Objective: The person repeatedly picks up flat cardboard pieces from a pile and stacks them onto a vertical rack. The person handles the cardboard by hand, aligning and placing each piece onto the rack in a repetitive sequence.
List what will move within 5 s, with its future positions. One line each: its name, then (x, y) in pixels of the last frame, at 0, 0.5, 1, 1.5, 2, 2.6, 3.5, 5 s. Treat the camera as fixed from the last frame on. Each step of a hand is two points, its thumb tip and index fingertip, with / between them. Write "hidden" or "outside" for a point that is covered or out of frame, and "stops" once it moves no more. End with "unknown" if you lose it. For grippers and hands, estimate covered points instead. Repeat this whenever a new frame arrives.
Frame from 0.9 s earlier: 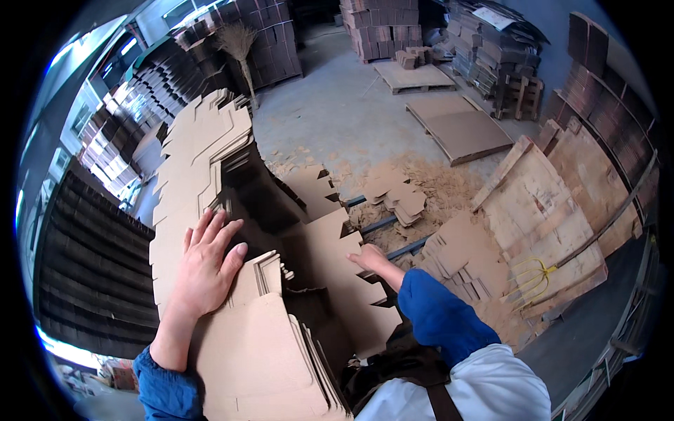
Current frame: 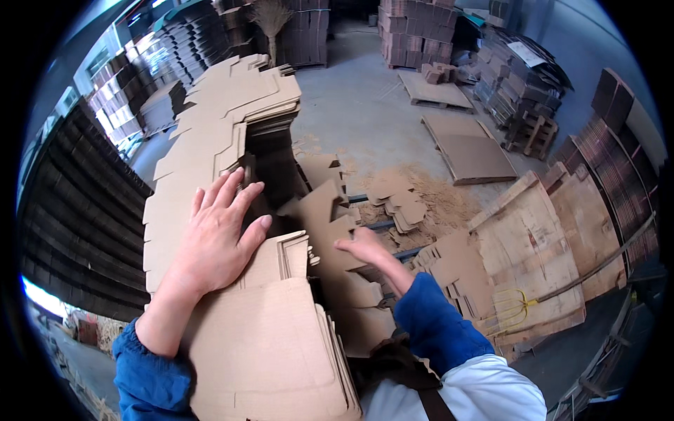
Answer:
bundle of die-cut cardboard blanks: (337, 258) (345, 248) (426, 257) (447, 265) (452, 263) (467, 275) (460, 302) (490, 276)
left hand: (263, 219)/(254, 185) (269, 214)/(259, 182) (263, 199)/(256, 168) (245, 183)/(232, 152) (245, 180)/(228, 152) (411, 247)/(402, 241) (407, 236)/(416, 228) (401, 295)/(420, 283)
right hand: (339, 245)/(345, 239) (357, 246)/(362, 234) (461, 263)/(455, 256) (482, 267)/(474, 258) (485, 262)/(476, 254) (489, 290)/(481, 277) (475, 338)/(494, 309) (508, 258)/(497, 250)

